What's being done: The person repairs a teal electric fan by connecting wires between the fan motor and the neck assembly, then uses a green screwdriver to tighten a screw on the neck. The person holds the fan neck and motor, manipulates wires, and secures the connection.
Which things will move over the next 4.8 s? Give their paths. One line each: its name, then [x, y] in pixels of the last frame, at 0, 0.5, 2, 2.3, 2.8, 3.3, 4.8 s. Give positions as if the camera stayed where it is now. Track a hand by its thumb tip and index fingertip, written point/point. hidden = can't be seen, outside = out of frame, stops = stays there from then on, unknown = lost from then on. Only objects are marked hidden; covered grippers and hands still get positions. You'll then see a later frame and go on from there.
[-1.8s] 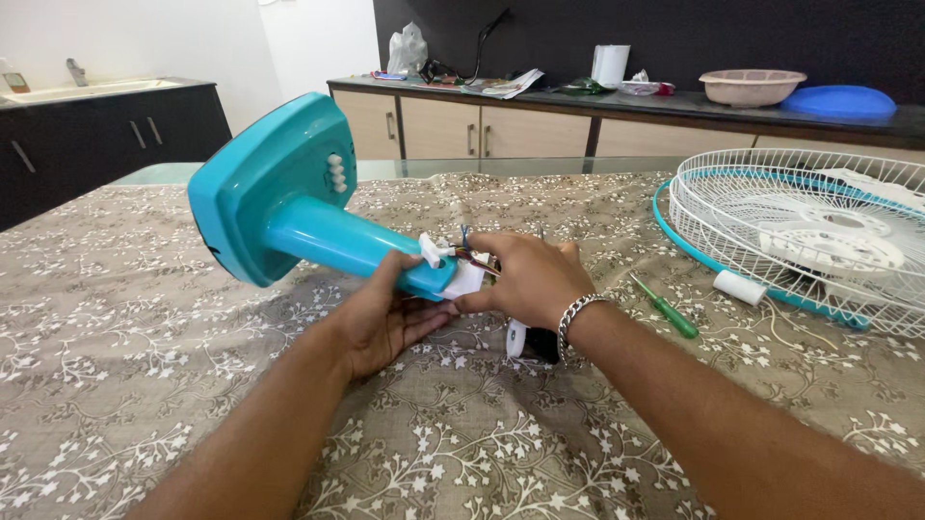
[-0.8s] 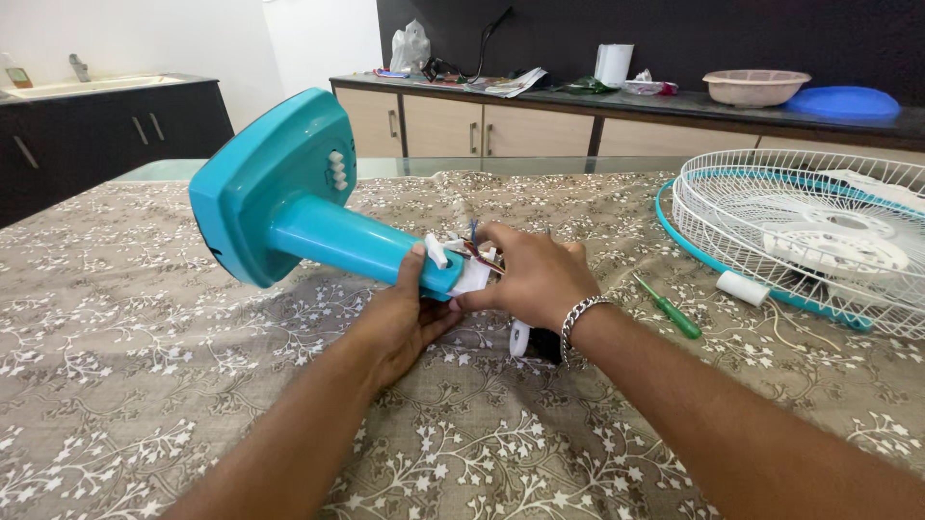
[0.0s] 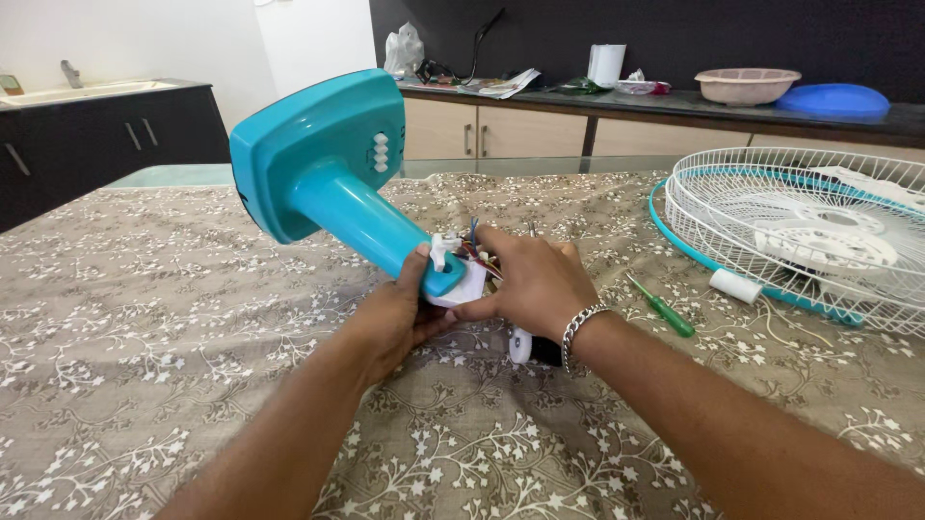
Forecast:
teal fan base with neck: [330, 188] [313, 206] [298, 235] stops
black and silver fan motor: [542, 344] [540, 342] [542, 303] stops
left hand: [418, 246]/[451, 274] [415, 250]/[449, 278] [395, 256]/[439, 275] [393, 254]/[440, 277] [391, 255]/[440, 274] [382, 253]/[443, 277] [383, 256]/[441, 279]
right hand: [454, 325]/[480, 251] [451, 325]/[475, 263] [417, 255]/[439, 216] [434, 243]/[413, 251] [442, 265]/[426, 250] [427, 286]/[397, 251] [407, 246]/[435, 237]

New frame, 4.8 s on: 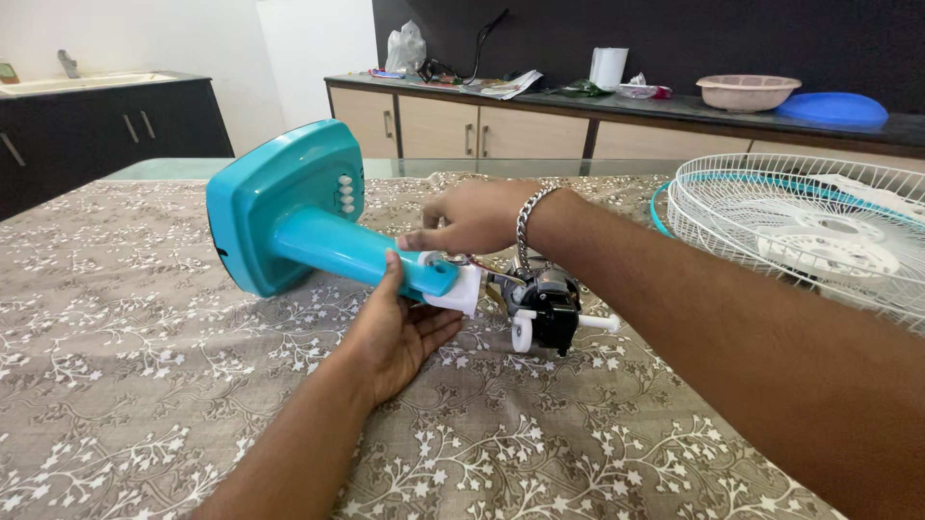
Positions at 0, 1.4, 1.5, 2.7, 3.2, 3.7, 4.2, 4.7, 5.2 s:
teal fan base with neck: [299, 231] [299, 232] [298, 233] [302, 237] [306, 229] [304, 231] [320, 186] [423, 174] [429, 183]
black and silver fan motor: [545, 303] [545, 303] [545, 303] [545, 303] [557, 325] [559, 329] [571, 326] stops
left hand: [387, 255]/[444, 279] [395, 253]/[438, 277] [402, 269]/[439, 280] [436, 319]/[443, 302] [433, 319]/[433, 305] [427, 320]/[430, 304] [436, 300]/[420, 269] [443, 286]/[432, 256] [432, 299]/[410, 263]
right hand: [411, 245]/[439, 237] [422, 266]/[407, 244] [431, 261]/[418, 247] [433, 304]/[424, 237] [458, 332]/[465, 260] [462, 335]/[460, 246] [479, 315]/[489, 240] [473, 311]/[479, 212] [474, 322]/[472, 228]

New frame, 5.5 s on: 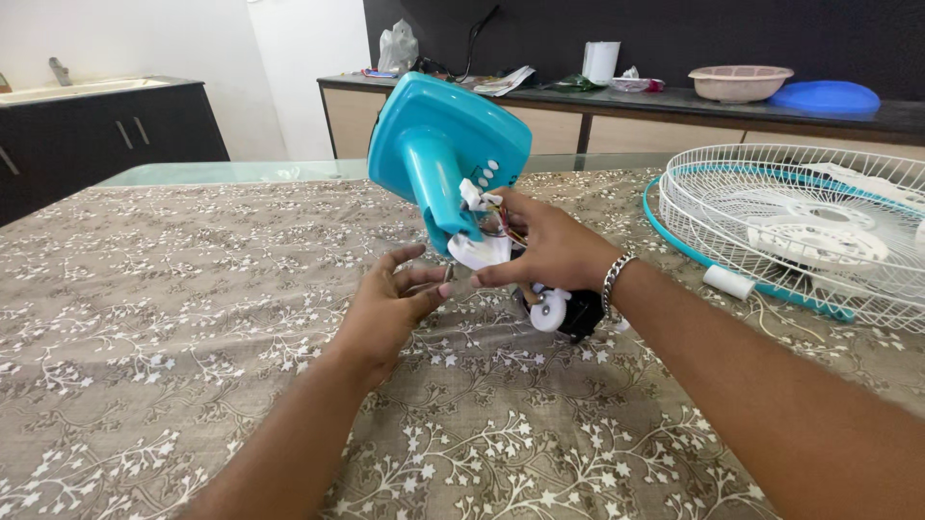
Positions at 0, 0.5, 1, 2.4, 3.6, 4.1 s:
teal fan base with neck: [432, 160] [404, 176] [322, 202] [284, 243] stops
black and silver fan motor: [569, 308] [564, 321] [545, 325] [541, 343] stops
left hand: [442, 293]/[424, 252] [368, 229]/[376, 268] [384, 227]/[377, 232] [367, 275]/[373, 260] [373, 288]/[370, 271] [374, 283]/[375, 264]
right hand: [479, 286]/[473, 202] [468, 318]/[459, 227] [453, 318]/[458, 225] [435, 343]/[450, 263] [434, 356]/[439, 279] [441, 345]/[438, 274]

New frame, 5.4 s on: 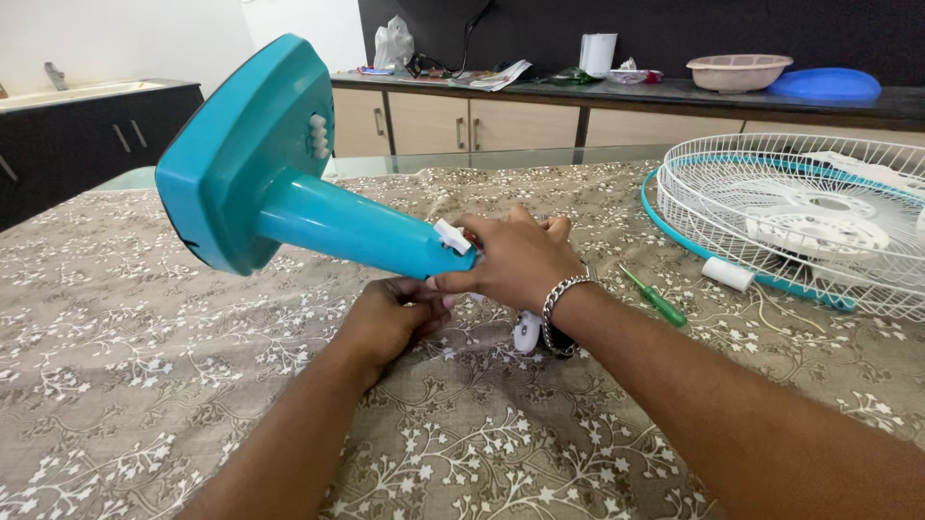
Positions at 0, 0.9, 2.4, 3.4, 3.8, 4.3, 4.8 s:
teal fan base with neck: [280, 202] [281, 197] [286, 241] [298, 221] [298, 227] stops
black and silver fan motor: [545, 332] [546, 329] [545, 327] [554, 343] [557, 343] [559, 341] [558, 319]
left hand: [439, 303]/[449, 299] [438, 288]/[449, 278] [419, 247]/[440, 262] [422, 270]/[446, 283] [437, 273]/[459, 276] [435, 272]/[441, 279] [427, 271]/[431, 279]
right hand: [433, 296]/[452, 226] [439, 291]/[452, 226] [432, 284]/[450, 241] [475, 335]/[468, 225] [479, 328]/[484, 230] [481, 327]/[481, 227] [462, 270]/[450, 231]

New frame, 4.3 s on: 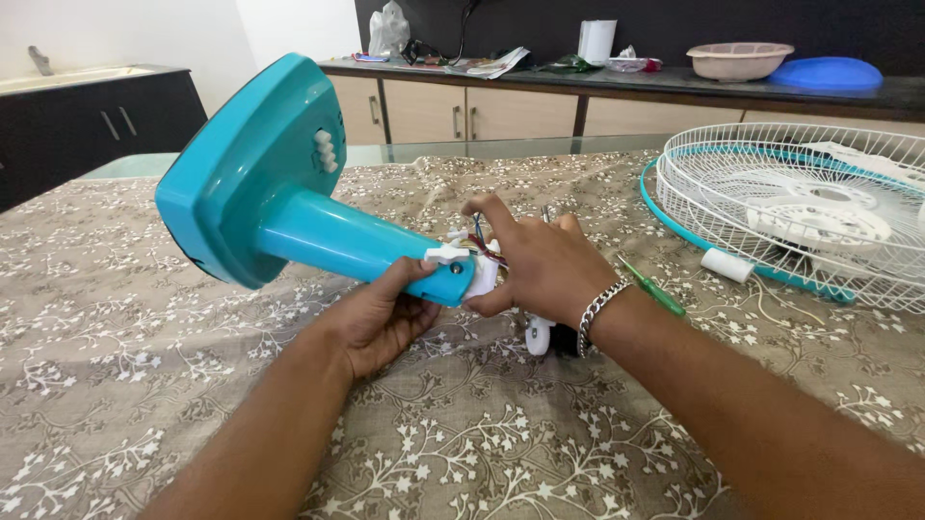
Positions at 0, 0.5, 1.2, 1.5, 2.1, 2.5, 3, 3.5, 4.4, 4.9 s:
teal fan base with neck: [285, 220] [285, 226] [264, 224] [266, 222] [266, 219] [266, 221] [268, 223] [267, 222] [249, 227] [251, 225]
black and silver fan motor: [556, 334] [546, 304] stops
white wing knob: [447, 254] [447, 254] [447, 254] [430, 245] [433, 252] [436, 249] [436, 249] [439, 257] [439, 264] [437, 253]
left hand: [429, 264]/[436, 271] [421, 263]/[425, 272] [422, 269]/[428, 261] [422, 270]/[430, 265] [420, 274]/[428, 267] stops
right hand: [477, 319]/[476, 218] [457, 262]/[444, 222] [475, 251]/[438, 215] [441, 271]/[425, 232] [455, 261]/[417, 241] [501, 226]/[512, 233] [482, 264]/[486, 224] [458, 270]/[425, 256] [407, 247]/[452, 246] [432, 272]/[419, 248]

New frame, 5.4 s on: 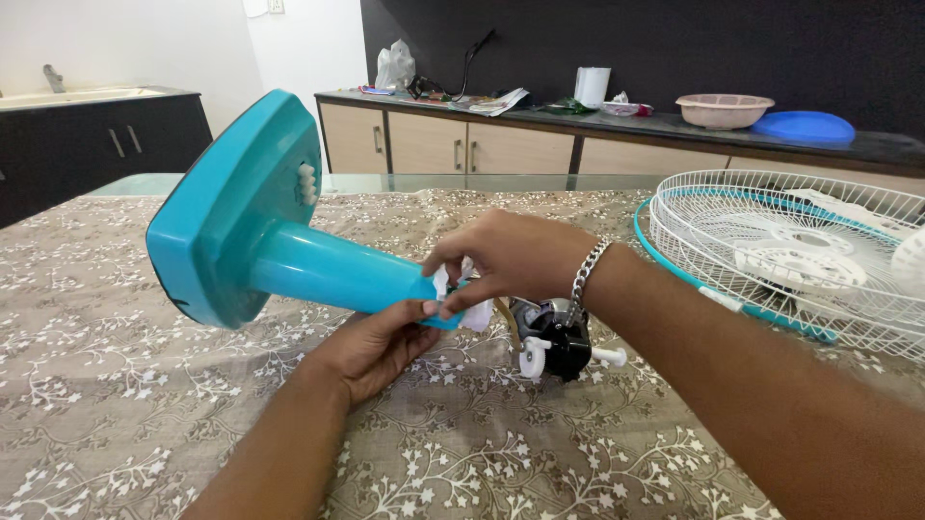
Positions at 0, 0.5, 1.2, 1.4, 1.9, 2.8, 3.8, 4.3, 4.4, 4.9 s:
teal fan base with neck: [272, 256] [271, 253] [267, 252] [265, 252] [268, 252] [275, 255] [271, 253] [275, 253] [278, 255] [256, 209]
black and silver fan motor: [554, 334] [554, 334] [554, 334] [554, 334] [554, 334] [554, 334] [554, 334] [554, 310] [554, 310] [564, 253]
left hand: [430, 304]/[434, 289] [430, 303]/[436, 291] [428, 306]/[435, 292] [431, 302]/[434, 292] [431, 307]/[434, 286] [430, 305]/[430, 276] [427, 303]/[428, 283] [427, 295]/[429, 292] [427, 295]/[431, 291] [436, 247]/[435, 236]
right hand: [445, 314]/[435, 277] [429, 314]/[446, 276] [457, 290]/[440, 265] [434, 296]/[419, 277] [419, 276]/[463, 281] [451, 291]/[454, 233] [623, 283]/[633, 282] [515, 378]/[563, 263] [517, 379]/[550, 253] [534, 325]/[571, 217]

